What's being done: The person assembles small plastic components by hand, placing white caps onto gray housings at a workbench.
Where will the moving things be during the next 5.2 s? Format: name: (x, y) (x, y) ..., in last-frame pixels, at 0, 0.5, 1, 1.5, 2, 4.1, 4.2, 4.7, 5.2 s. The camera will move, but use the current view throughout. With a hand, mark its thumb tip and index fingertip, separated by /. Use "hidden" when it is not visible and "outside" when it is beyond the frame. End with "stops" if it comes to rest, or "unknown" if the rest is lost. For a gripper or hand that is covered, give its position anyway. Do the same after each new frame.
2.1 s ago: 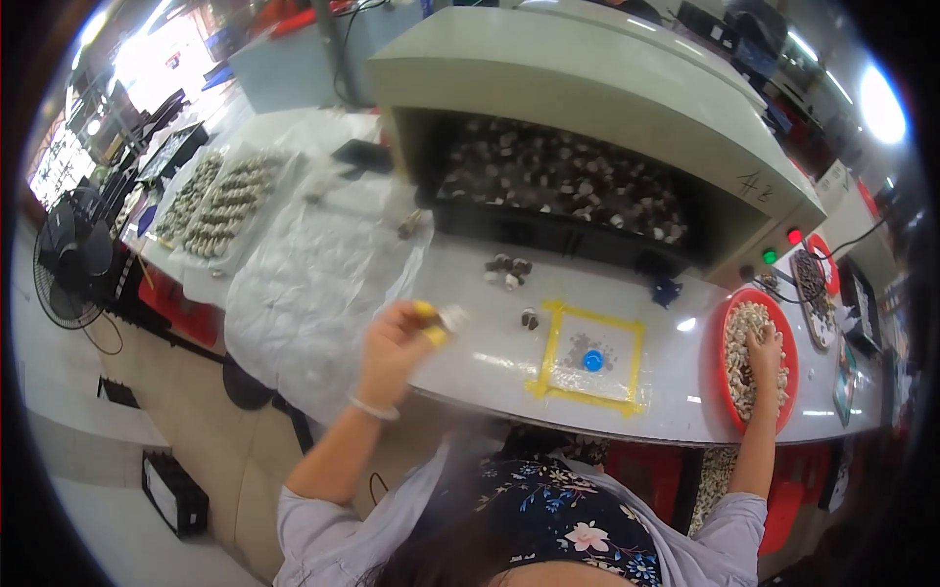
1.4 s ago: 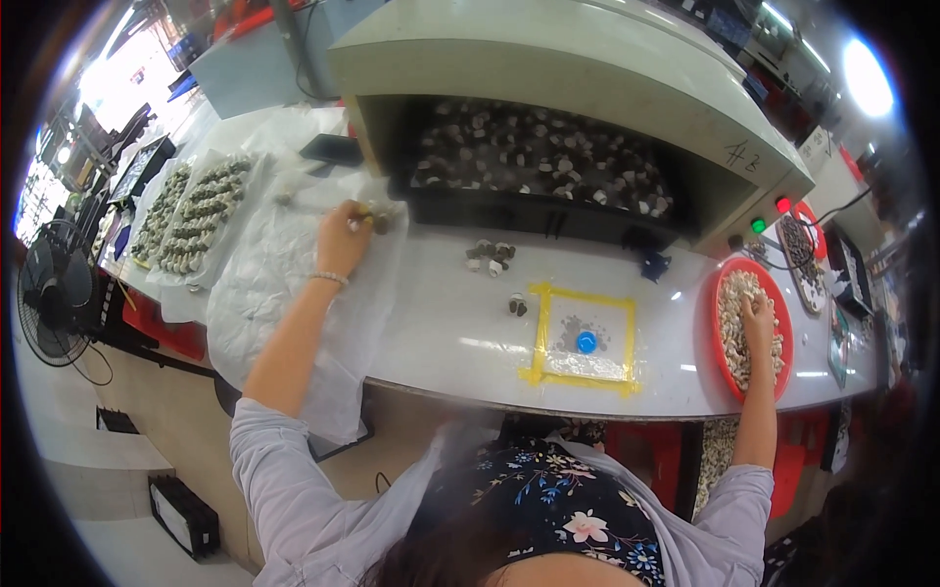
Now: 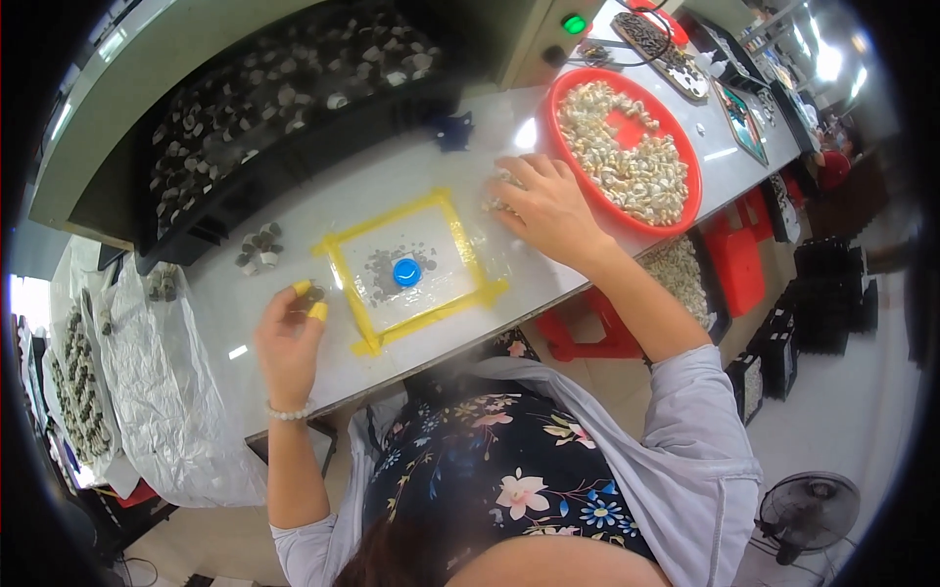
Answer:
gray housing with white end: (311, 298) (357, 318) (377, 316) (374, 323) (374, 318) (164, 339) (137, 336) (136, 310) (139, 306)
small white cap: hidden (439, 260) (447, 262) (430, 258) (392, 276) (164, 327) (138, 324) (135, 299) (135, 297)
small white cap: hidden hidden hidden hidden hidden hidden (501, 182) (471, 228) (462, 247)
left hand: (318, 310)/(310, 291) (339, 321)/(343, 302) (369, 329)/(368, 304) (371, 338)/(366, 308) (375, 334)/(367, 305) (176, 354)/(158, 340) (146, 337)/(133, 327) (156, 314)/(138, 302) (284, 274)/(277, 249)
right hand: (500, 209)/(501, 191) (463, 263)/(443, 247) (469, 269)/(449, 246) (460, 261)/(442, 249) (423, 273)/(407, 263) (511, 178)/(509, 163) (502, 186)/(497, 172) (485, 235)/(476, 219) (475, 255)/(463, 238)

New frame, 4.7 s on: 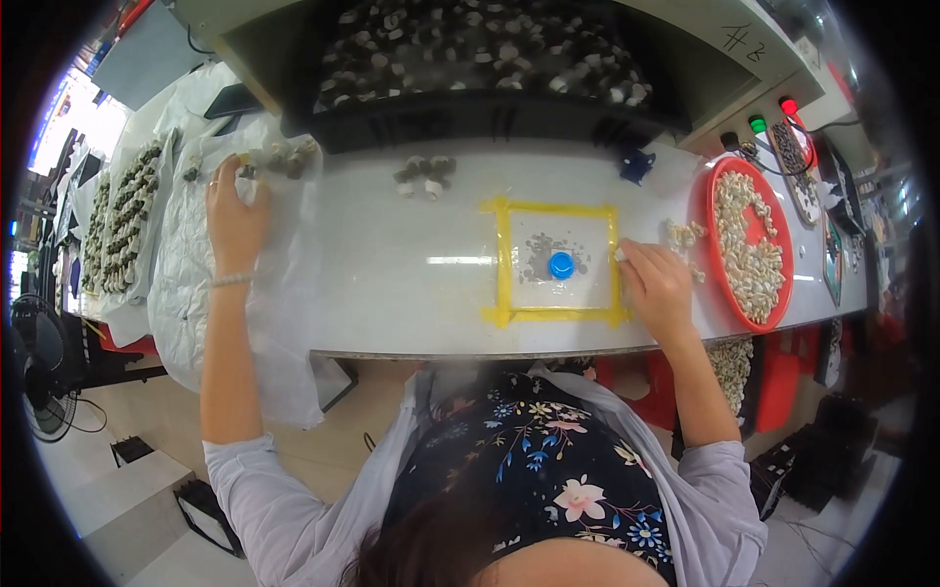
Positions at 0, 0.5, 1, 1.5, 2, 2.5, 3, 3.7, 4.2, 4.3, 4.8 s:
gray housing with white end: hidden hidden (470, 261) (534, 289) (537, 289) (543, 299) (457, 289) (226, 180) (237, 176) stops
gray housing with white end: hidden hidden (398, 180) (398, 180) (398, 180) (398, 180) (398, 180) (398, 180) (401, 186) (399, 191) (497, 295)
small white cap: (621, 254) (608, 267) (563, 266) (574, 263) (562, 286) (558, 295) (473, 275) (236, 169) hidden hidden hidden
small white cap: hidden hidden hidden hidden hidden hidden hidden (617, 259) (605, 276) (604, 273) (575, 267)
left hand: (265, 183)/(250, 162) (436, 211)/(440, 185) (465, 273)/(466, 244) (523, 299)/(524, 274) (528, 301)/(531, 278) (532, 309)/(534, 291) (445, 303)/(436, 272) (232, 186)/(222, 171) (393, 199)/(397, 175) (392, 202)/(395, 180) (482, 297)/(486, 278)
right hand: (629, 265)/(630, 248) (615, 278)/(614, 259) (571, 276)/(568, 262) (583, 275)/(578, 254) (571, 297)/(564, 271) (567, 307)/(559, 285) (667, 232)/(674, 217) (625, 269)/(618, 249) (612, 289)/(606, 266) (613, 287)/(606, 263) (589, 278)/(580, 259)

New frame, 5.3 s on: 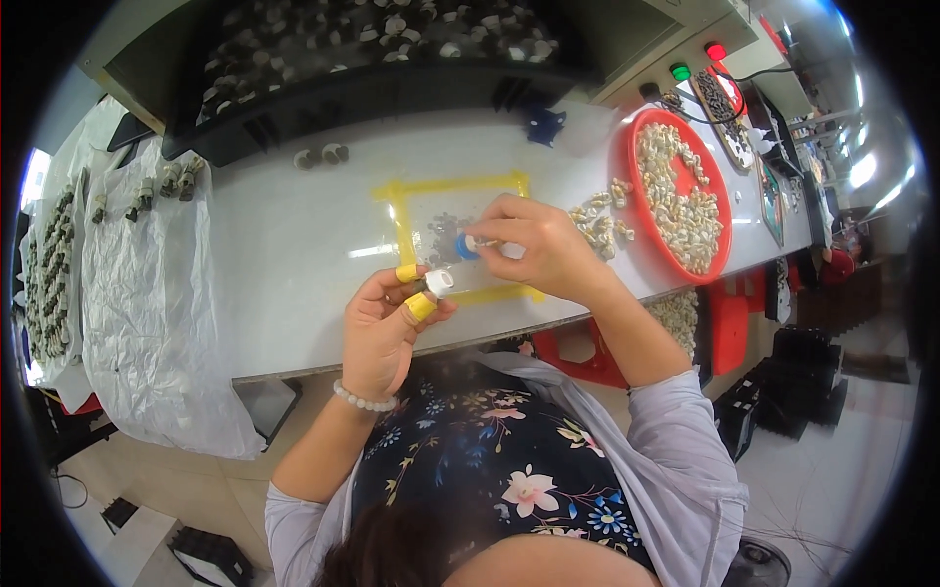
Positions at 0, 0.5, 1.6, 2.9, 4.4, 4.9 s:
gray housing with white end: (433, 285) (441, 276) (219, 269) (122, 215) stops
gray housing with white end: (307, 158) (307, 158) (307, 158) (309, 163) (447, 276) (436, 275)
small white cap: (473, 242) (470, 265) (235, 243) hidden hidden hidden
small white cap: hidden hidden hidden (523, 252) (478, 266) (474, 238)
left hand: (423, 297)/(424, 269) (433, 289)/(432, 263) (222, 285)/(206, 262) (301, 187)/(306, 154) (441, 297)/(433, 263) (435, 296)/(423, 263)
right hand: (491, 252)/(475, 237) (490, 274)/(467, 250) (597, 219)/(588, 199) (531, 262)/(530, 243) (488, 278)/(474, 249) (490, 248)/(479, 225)

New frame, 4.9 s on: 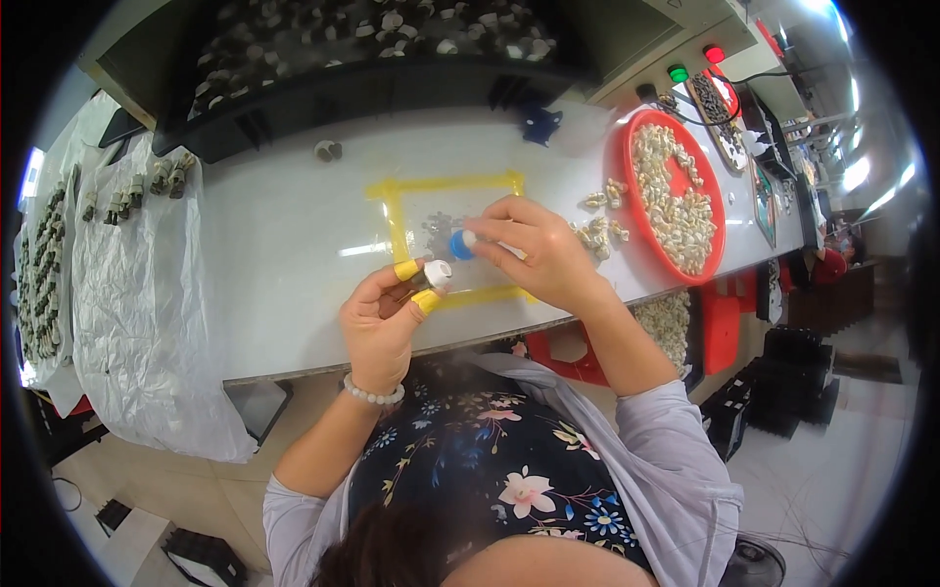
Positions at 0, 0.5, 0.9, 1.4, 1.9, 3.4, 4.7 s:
gray housing with white end: (430, 276) (432, 274) (435, 275) (436, 275) (440, 281) (115, 218) (115, 211)
gray housing with white end: (327, 151) (327, 151) (327, 151) (327, 151) (327, 151) (327, 151) (352, 238)
small white cap: (468, 238) (473, 238) (479, 235) (471, 253) (463, 271) (133, 194) hidden
small white cap: hidden hidden hidden hidden hidden (560, 217) (513, 244)
left hand: (429, 297)/(417, 263) (430, 295)/(419, 262) (431, 295)/(420, 262) (433, 296)/(424, 263) (435, 300)/(430, 269) (131, 227)/(118, 211) (333, 232)/(347, 215)

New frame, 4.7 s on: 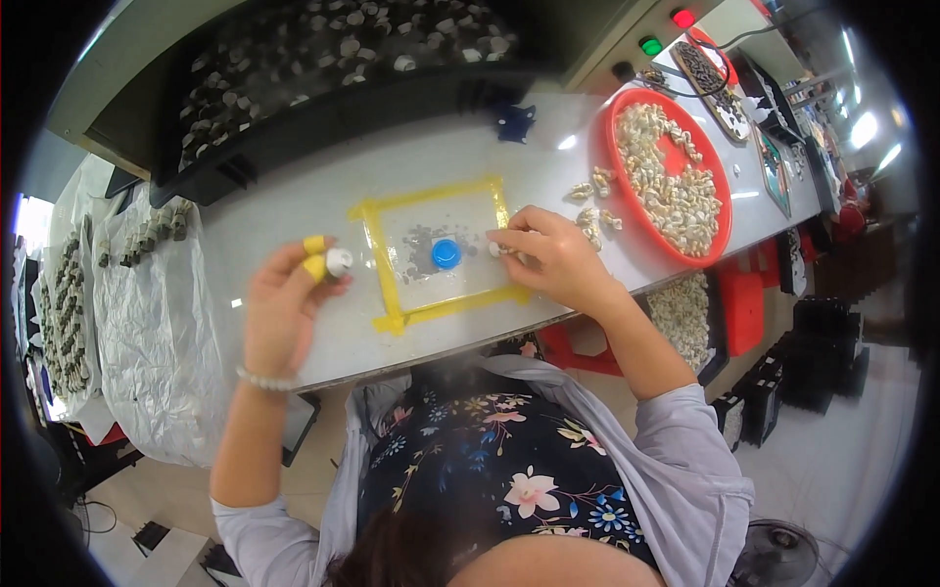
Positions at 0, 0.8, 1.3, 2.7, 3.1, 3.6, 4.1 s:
gray housing with white end: (335, 263) (415, 294) stops
small white cap: (496, 248) (449, 249) (438, 285) (465, 267) (454, 252) stops
left hand: (317, 259)/(330, 241) (414, 313)/(405, 279) (417, 315)/(408, 280) stops
right hand: (511, 255)/(496, 236) (471, 257)/(448, 241) (458, 294)/(431, 270) (479, 283)/(460, 255) (474, 262)/(457, 243) stops

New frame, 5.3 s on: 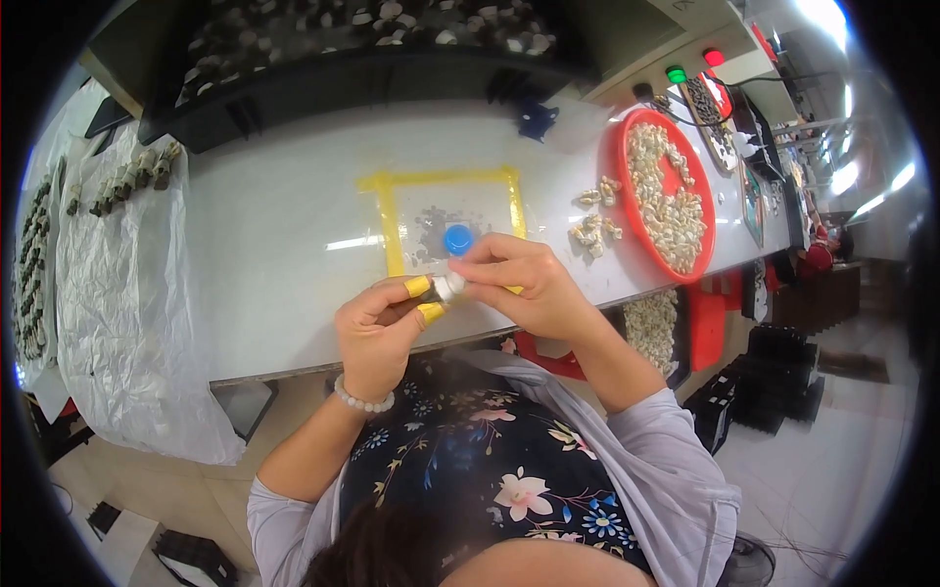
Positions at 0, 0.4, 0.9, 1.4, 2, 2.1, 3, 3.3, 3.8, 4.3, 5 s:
gray housing with white end: (438, 291) (380, 268) (307, 281) (71, 244) hidden hidden hidden hidden hidden hidden hidden
small white cap: (455, 282) (396, 254) (314, 254) hidden hidden hidden hidden hidden hidden hidden hidden
small white cap: hidden hidden hidden (537, 218) (537, 241) (538, 241) (515, 248) (513, 250) (511, 251) (508, 248) (517, 243)
handful of gray housings: hidden hidden hidden hidden hidden hidden hidden hidden hidden (380, 10) (280, 212)
left hand: (426, 309)/(425, 279) (368, 277)/(380, 251) (280, 296)/(287, 272) (83, 242)/(70, 236) (115, 200)/(104, 177) (134, 184)/(124, 157) (412, 19)/outside (412, 19)/outside (392, 13)/outside (394, 24)/outside (323, 234)/(320, 194)
right hand: (472, 296)/(454, 267) (573, 220)/(569, 195) (568, 206)/(562, 180) (548, 235)/(544, 213) (551, 252)/(543, 230) (553, 252)/(544, 230) (520, 266)/(522, 237) (517, 267)/(520, 236) (516, 268)/(518, 239) (513, 265)/(516, 239) (524, 259)/(523, 233)

